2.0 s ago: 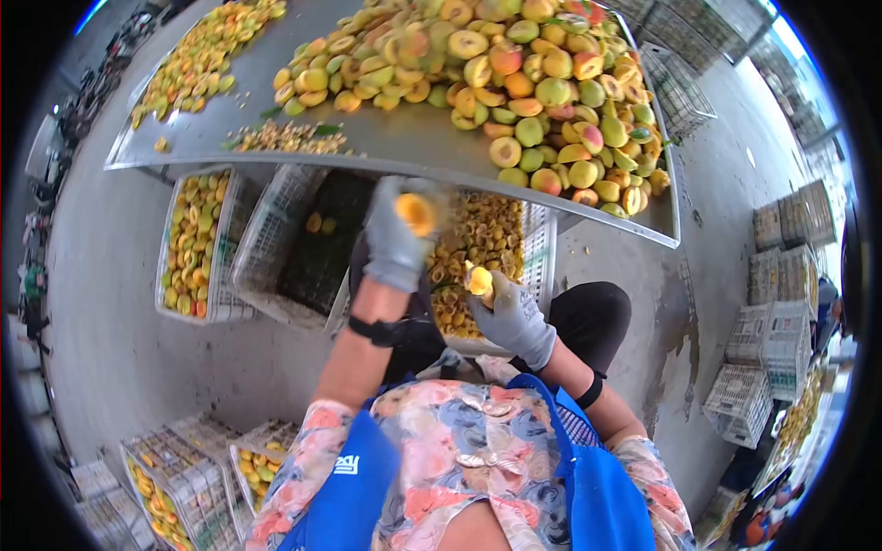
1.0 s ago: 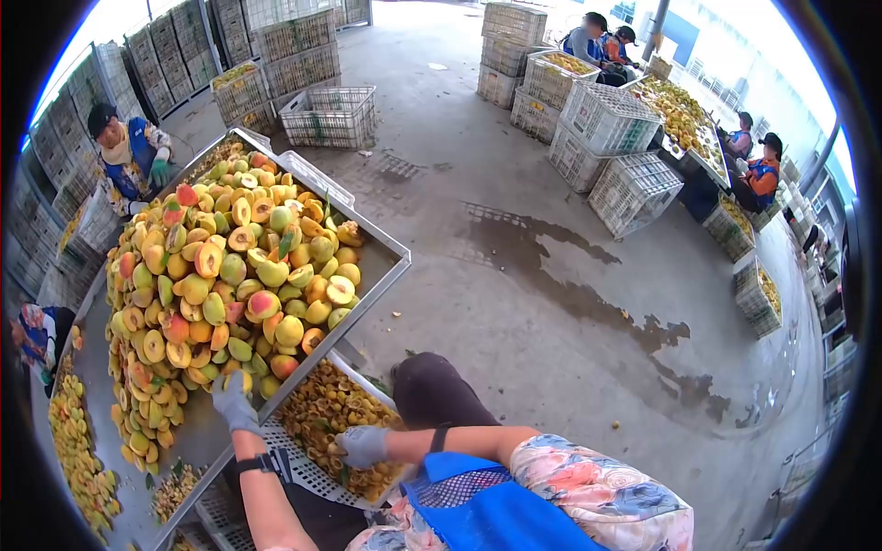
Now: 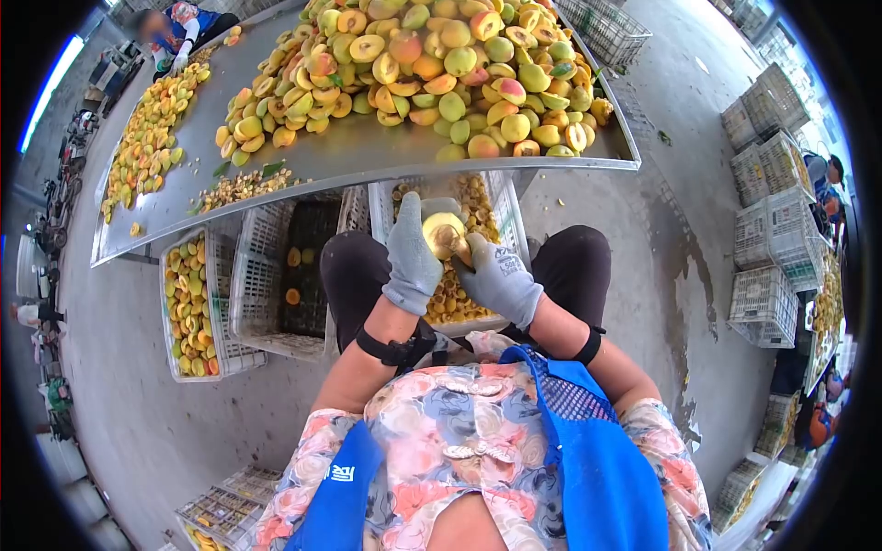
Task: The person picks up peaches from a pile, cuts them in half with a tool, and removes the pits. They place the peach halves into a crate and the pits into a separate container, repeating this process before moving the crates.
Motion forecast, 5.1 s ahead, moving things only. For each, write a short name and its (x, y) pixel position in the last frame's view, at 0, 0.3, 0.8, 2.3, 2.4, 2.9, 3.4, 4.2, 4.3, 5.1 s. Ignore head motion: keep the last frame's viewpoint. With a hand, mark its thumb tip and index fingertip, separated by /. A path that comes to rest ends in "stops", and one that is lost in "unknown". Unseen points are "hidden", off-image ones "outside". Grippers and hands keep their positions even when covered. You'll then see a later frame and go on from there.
wooden-handled pitting knife: (459, 247) (467, 256) (462, 267) (466, 261) (471, 261) (477, 274) (484, 230) (467, 242) (466, 242) (463, 255)
yellow peach half: (441, 234) (458, 241) (459, 244) hidden hidden hidden hidden hidden hidden hidden
yellow peach half: hidden hidden hidden hidden hidden (401, 147) (415, 178) (456, 226) (455, 226) (457, 233)
left hand: (421, 203)/(449, 211) (426, 204)/(460, 219) (432, 206)/(464, 226) (424, 146)/(407, 136) (462, 150)/(435, 137) (413, 153)/(401, 137) (389, 149)/(419, 149) (434, 194)/(460, 202) (433, 195)/(461, 203) (435, 183)/(458, 216)
right hand: (456, 264)/(468, 250) (465, 273)/(473, 258) (450, 279)/(448, 268) (467, 271)/(476, 266) (469, 269)/(479, 266) (473, 279)/(482, 272) (472, 241)/(484, 239) (453, 259)/(454, 253) (452, 260)/(452, 257) (452, 281)/(456, 292)

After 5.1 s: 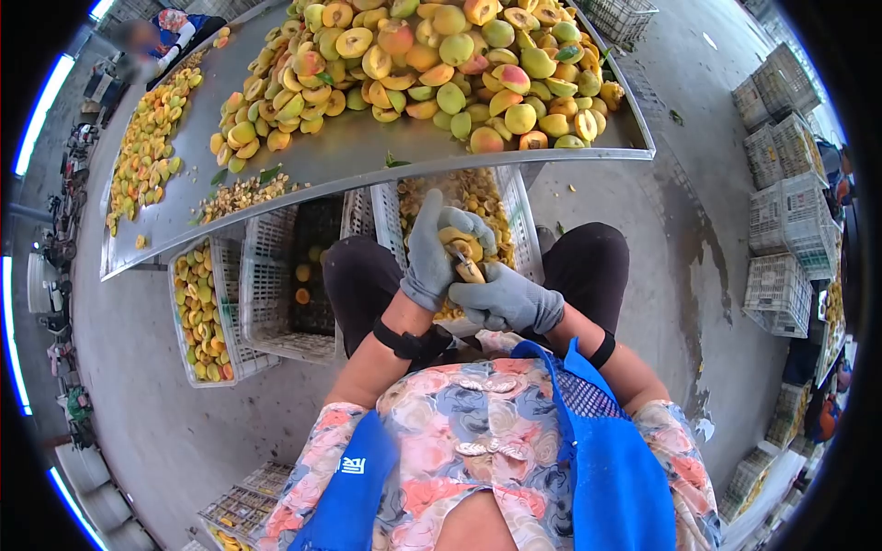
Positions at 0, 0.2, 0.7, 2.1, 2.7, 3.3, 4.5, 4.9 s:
wooden-handled pitting knife: (467, 267) (458, 281) (469, 273) (468, 258) (471, 264) (468, 262) (492, 258) (470, 34)
yellow-green peach half: hidden hidden hidden (446, 249) (459, 259) (460, 256) (270, 228) hidden
left hand: (433, 192)/(460, 227) (418, 191)/(440, 212) (389, 137)/(380, 129) (416, 209)/(451, 221) (415, 215)/(463, 238) (424, 209)/(465, 237) (242, 207)/(255, 197) (309, 38)/(311, 32)
right hand: (456, 296)/(461, 305) (452, 297)/(452, 287) (476, 287)/(484, 280) (463, 278)/(476, 264) (469, 284)/(477, 267) (464, 274)/(472, 265) (493, 271)/(488, 261) (468, 38)/(469, 22)

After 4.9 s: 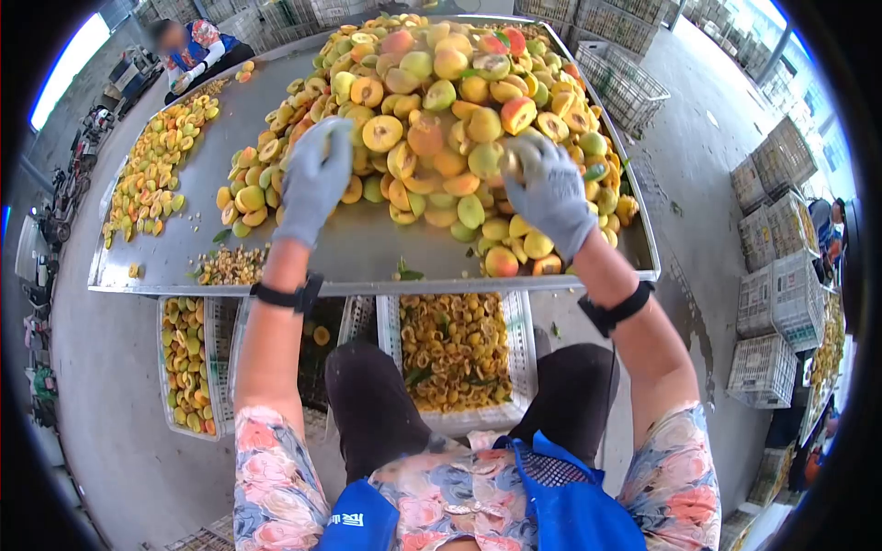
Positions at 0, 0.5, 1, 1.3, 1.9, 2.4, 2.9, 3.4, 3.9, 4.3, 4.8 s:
wooden-handled pitting knife: (511, 163) (470, 90) (445, 143) (487, 187) (516, 352) (473, 386) (470, 385) (472, 396) (475, 413) (478, 371) (475, 366)
yellow peach half: hidden hidden hidden hidden (389, 250) (430, 364) (454, 384) (460, 387) (460, 392) hidden hidden
left hand: (340, 134)/(343, 126) (399, 127)/(389, 107) (355, 236)/(351, 221) (299, 236)/(293, 234) (396, 247)/(382, 232) (398, 330)/(434, 328) (420, 350)/(458, 356) (438, 341)/(465, 367) (445, 342)/(462, 378) (305, 297)/(300, 279) (375, 264)/(381, 245)
right hand: (508, 167)/(513, 147) (463, 98)/(470, 79) (444, 157)/(445, 130) (475, 196)/(479, 170) (496, 359)/(496, 352) (469, 403)/(477, 387) (475, 406)/(483, 390) (465, 417)/(474, 402) (480, 432)/(478, 439) (474, 382)/(477, 373) (477, 381)/(479, 362)

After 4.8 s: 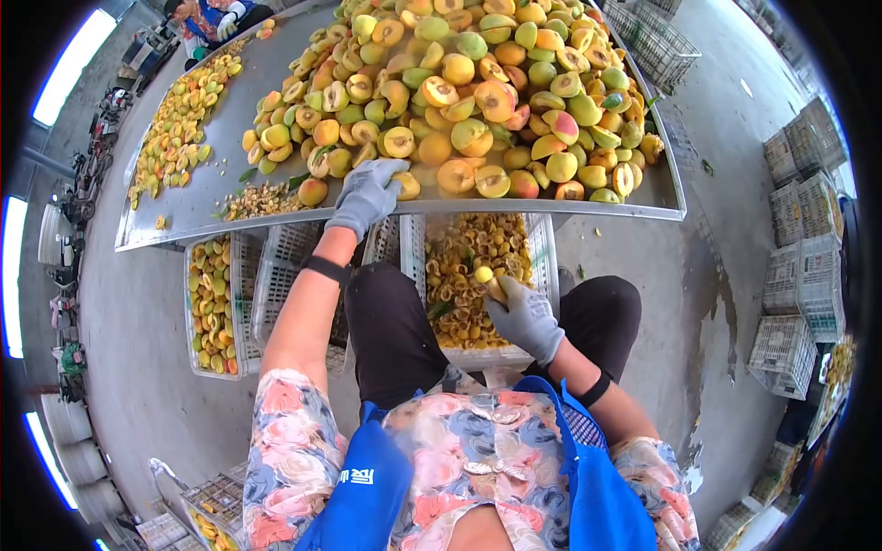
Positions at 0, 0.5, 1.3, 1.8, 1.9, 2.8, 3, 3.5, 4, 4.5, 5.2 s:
wooden-handled pitting knife: (493, 287) (507, 274) (494, 307) (485, 302) (487, 304) (487, 312) (483, 312) (464, 291) (455, 311) (471, 312) (477, 316)
large yellow peach half: (404, 185) (470, 260) (457, 291) (469, 299) (473, 299) (480, 300) (473, 298) (454, 273) (456, 289) (459, 297) (470, 300)
left hand: (395, 183)/(401, 165) (449, 253)/(463, 235) (466, 298)/(464, 264) (440, 268)/(473, 269) (443, 269)/(473, 269) (468, 260)/(490, 277) (464, 262)/(487, 273) (427, 240)/(455, 246) (427, 250)/(461, 263) (437, 255)/(472, 276) (445, 262)/(485, 274)
right hand: (495, 303)/(498, 283) (492, 290)/(489, 283) (488, 315)/(500, 303) (491, 324)/(498, 307) (493, 323)/(499, 307) (477, 342)/(488, 326) (475, 335)/(486, 319) (462, 316)/(472, 297) (446, 336)/(453, 333) (472, 333)/(481, 311) (468, 346)/(480, 332)

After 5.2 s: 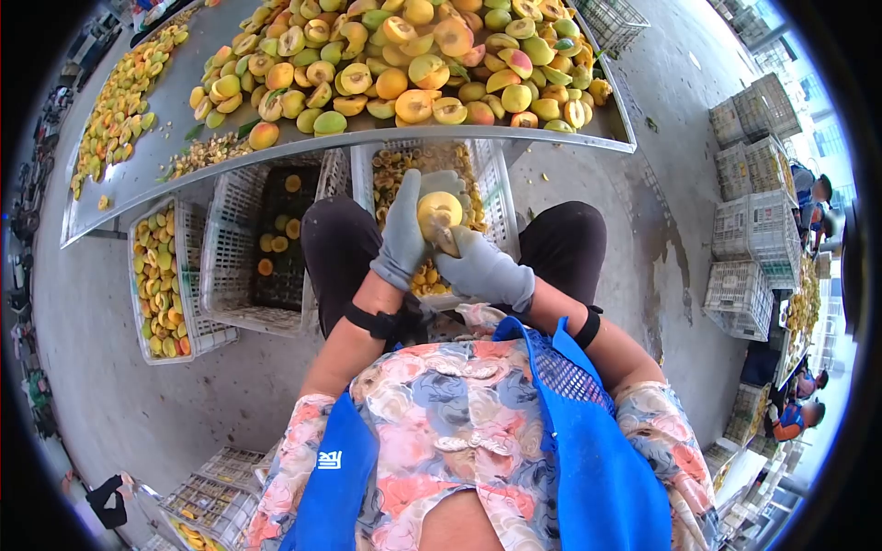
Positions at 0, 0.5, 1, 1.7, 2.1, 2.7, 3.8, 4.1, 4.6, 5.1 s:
wooden-handled pitting knife: (444, 237) (444, 249) (456, 221) (459, 218) (461, 208) (442, 231) (442, 236) (444, 241) (444, 237) (455, 231)
large yellow peach half: (438, 214) (444, 224) (303, 203) hidden hidden hidden hidden hidden hidden hidden
green-skinned peach half: (329, 123) (329, 123) (329, 123) (342, 129) (353, 134) (422, 217) (441, 217) (444, 224) (445, 212) (321, 174)
left hand: (412, 174)/(452, 187) (420, 180)/(458, 200) (273, 184)/(294, 172) (349, 119)/(326, 100) (326, 116)/(353, 111) (389, 176)/(430, 183) (425, 163)/(459, 195) (445, 174)/(469, 208) (422, 168)/(445, 189) (302, 143)/(319, 145)
right hand: (438, 268)/(447, 254) (437, 276)/(436, 284) (446, 234)/(457, 229) (449, 225)/(450, 226) (448, 218)/(453, 217) (440, 252)/(454, 237) (433, 249)/(433, 241) (434, 257)/(433, 251) (439, 263)/(440, 255) (451, 241)/(461, 236)

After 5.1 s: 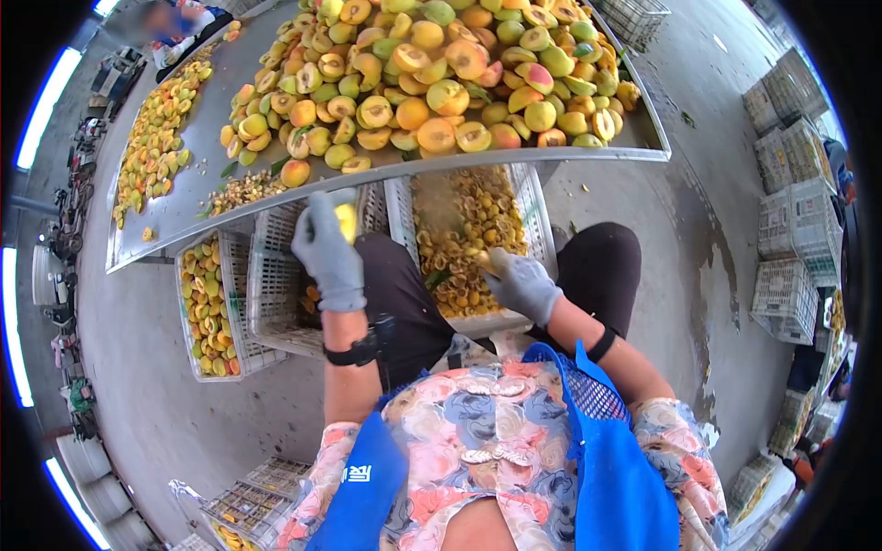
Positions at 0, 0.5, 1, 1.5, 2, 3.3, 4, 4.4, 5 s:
wooden-handled pitting knife: (487, 262) (485, 251) (479, 244) (483, 261) (480, 278) (478, 297) (499, 247) (491, 243) (474, 253)
yellow-green peach half: (357, 165) (373, 158) (392, 205) (438, 258) (451, 269) (460, 269) hidden hidden hidden
yellow-green peach half: (339, 156) (339, 156) (339, 156) (339, 156) (339, 156) (339, 156) (339, 156) (359, 176) (410, 228)
left hand: (322, 194)/(339, 193) (373, 154)/(343, 150) (371, 191)/(388, 181) (411, 227)/(431, 215) (430, 244)/(455, 224) (435, 220)/(472, 254) (288, 174)/(284, 167) (349, 143)/(318, 126) (372, 192)/(421, 188)
right hand: (483, 272)/(493, 267) (477, 261)/(487, 255) (468, 257)/(477, 254) (480, 283)/(492, 261) (482, 299)/(492, 277) (466, 326)/(471, 331) (486, 259)/(492, 268) (480, 258)/(485, 263) (468, 272)/(479, 263)

